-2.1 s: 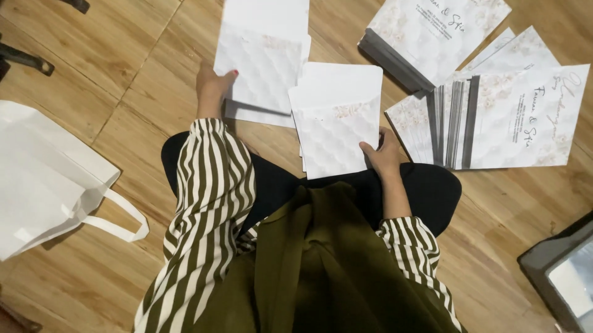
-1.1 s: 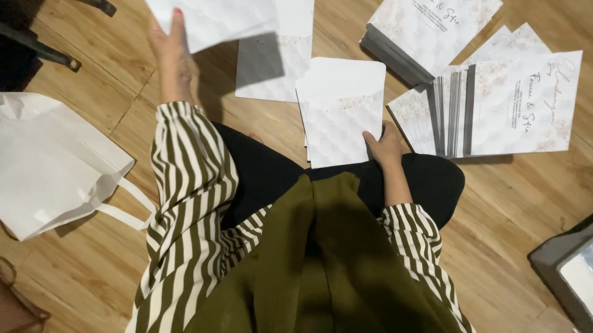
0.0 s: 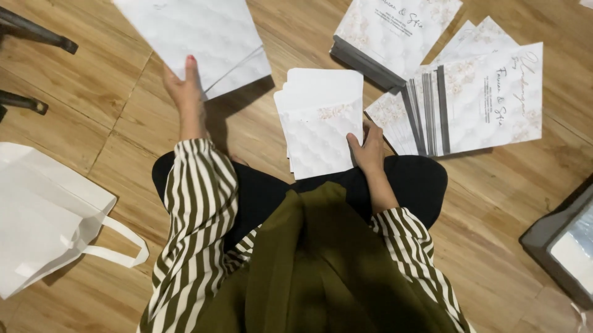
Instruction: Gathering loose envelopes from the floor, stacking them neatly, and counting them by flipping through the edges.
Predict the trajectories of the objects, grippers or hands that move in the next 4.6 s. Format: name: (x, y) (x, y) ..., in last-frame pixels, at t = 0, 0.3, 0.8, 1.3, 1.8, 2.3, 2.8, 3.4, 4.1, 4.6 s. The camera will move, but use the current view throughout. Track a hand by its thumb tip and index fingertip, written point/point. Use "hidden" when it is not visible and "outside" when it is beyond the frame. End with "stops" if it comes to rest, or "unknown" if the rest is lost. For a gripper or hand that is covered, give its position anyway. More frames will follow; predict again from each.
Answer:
stack of white envelopes: (322, 123) (339, 143) (319, 129) (336, 122) (328, 125) (328, 125) (334, 90) (305, 84) (316, 112) (318, 115)
small bunch of white envelopes: (190, 39) (293, 79) hidden hidden hidden hidden hidden hidden hidden hidden
white patterned envelope: (243, 74) (321, 149) hidden hidden hidden hidden hidden hidden hidden hidden
left hand: (196, 56)/(173, 51) (280, 115)/(263, 104) (302, 142)/(282, 143) (301, 155)/(284, 128) (306, 144)/(271, 92) (310, 136)/(291, 88) (356, 144)/(310, 95) (286, 108)/(274, 101) (281, 118)/(279, 102) (280, 130)/(278, 89)
right hand: (349, 135)/(365, 123) (390, 120)/(380, 112) (344, 140)/(354, 137) (355, 150)/(372, 124) (347, 146)/(369, 114) (343, 148)/(355, 122) (334, 127)/(351, 117) (319, 170)/(327, 168) (340, 143)/(351, 131) (336, 130)/(350, 112)

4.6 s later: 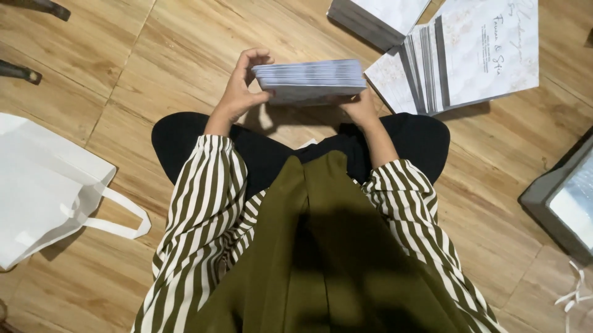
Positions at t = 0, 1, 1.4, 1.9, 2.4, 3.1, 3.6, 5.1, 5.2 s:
left hand: (270, 97)/(266, 52) (309, 77)/(306, 73) (307, 68)/(292, 79) (302, 57)/(284, 68) (299, 46)/(288, 52) (298, 72)/(292, 71) (296, 44)/(285, 46) (294, 65)/(284, 72) (296, 68)/(284, 74)
right hand: (330, 101)/(345, 82) (324, 92)/(371, 59) (300, 107)/(315, 75) (297, 116)/(310, 76) (310, 112)/(305, 106) (302, 120)/(304, 111) (309, 125)/(312, 117) (309, 117)/(308, 110) (305, 119)/(306, 111)

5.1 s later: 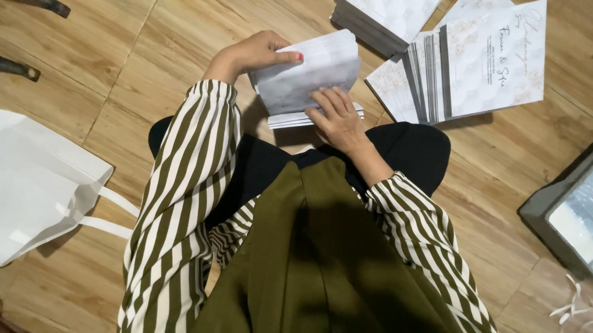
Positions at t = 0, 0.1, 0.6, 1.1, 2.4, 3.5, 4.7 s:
left hand: (297, 60)/(287, 67) (300, 64)/(287, 70) (295, 49)/(287, 47) (295, 53)/(286, 53) (295, 59)/(290, 56) (286, 51)/(283, 49) (290, 52)/(286, 57)
right hand: (313, 115)/(311, 108) (308, 117)/(309, 109) (318, 128)/(315, 115) (309, 108)/(310, 106) (314, 131)/(312, 119) (312, 138)/(313, 129) (308, 114)/(308, 112)

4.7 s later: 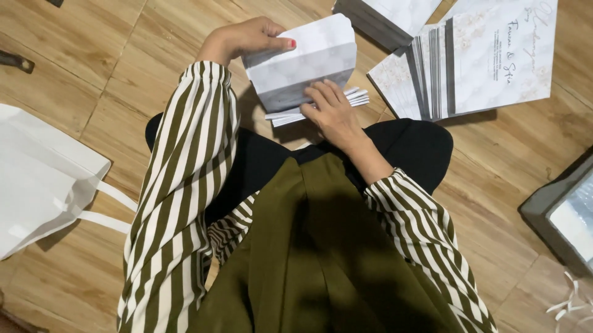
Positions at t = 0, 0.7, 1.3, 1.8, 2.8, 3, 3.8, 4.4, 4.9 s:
stack of white envelopes: (305, 72) (302, 68) (305, 90) (305, 73) (300, 85) (297, 82) (300, 92) (297, 86) (298, 82)
left hand: (291, 45)/(287, 50) (286, 31)/(280, 31) (293, 74)/(287, 77) (286, 40)/(274, 47) (288, 65)/(279, 70) (282, 58)/(281, 56) (283, 62)/(270, 67) (280, 64)/(281, 65) (277, 46)/(273, 51)
right hand: (309, 109)/(309, 107) (311, 119)/(311, 114) (310, 125)/(310, 114) (315, 128)/(309, 111) (295, 112)/(303, 113) (299, 117)/(305, 116) (304, 133)/(313, 133) (302, 121)/(295, 107) (311, 134)/(309, 125)

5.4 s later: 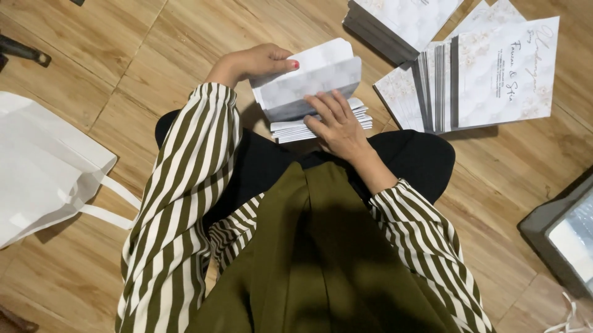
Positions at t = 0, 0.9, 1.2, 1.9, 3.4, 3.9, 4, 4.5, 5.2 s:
stack of white envelopes: (310, 91) (305, 89) (303, 92) (307, 106) (306, 97) (301, 89) (300, 85) (301, 107) (300, 105)
left hand: (293, 66)/(293, 71) (288, 60)/(281, 63) (288, 61)/(283, 68) (293, 79)/(292, 80) (293, 78)/(293, 78) (282, 52)/(275, 61) (277, 43)/(278, 42) (290, 85)/(292, 92) (290, 75)/(289, 84)
right hand: (311, 125)/(311, 118) (313, 132)/(311, 124) (311, 130)/(308, 122) (314, 150)/(310, 139) (308, 138)/(306, 120) (313, 142)/(306, 120) (318, 138)/(302, 117) (299, 136)/(297, 125) (303, 148)/(296, 132)

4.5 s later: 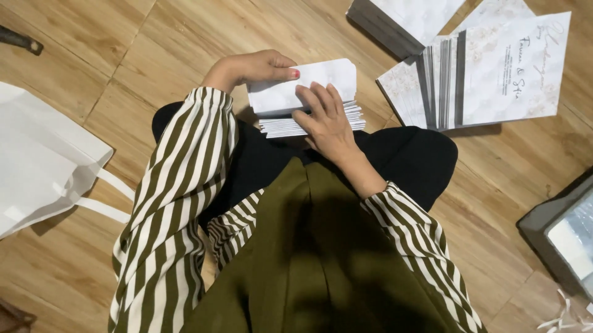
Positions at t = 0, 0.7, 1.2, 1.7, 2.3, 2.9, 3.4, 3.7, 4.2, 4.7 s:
stack of white envelopes: (305, 98) (304, 96) (304, 101) (306, 107) (305, 105) (301, 91) (301, 91) (300, 87) (299, 87) (303, 107)
left hand: (293, 75)/(295, 82) (293, 65)/(292, 73) (288, 68)/(292, 71) (292, 90)/(289, 95) (286, 85)/(292, 84) (280, 58)/(280, 59) (278, 55)/(281, 59) (278, 58)/(282, 62) (280, 72)/(285, 69) (283, 82)/(289, 81)
right hand: (302, 128)/(301, 116) (306, 140)/(299, 123) (304, 138)/(301, 132) (299, 128)/(300, 127) (303, 134)/(298, 128) (304, 137)/(298, 127) (301, 138)/(292, 110) (303, 132)/(289, 111) (296, 125)/(291, 111) (305, 145)/(297, 131)

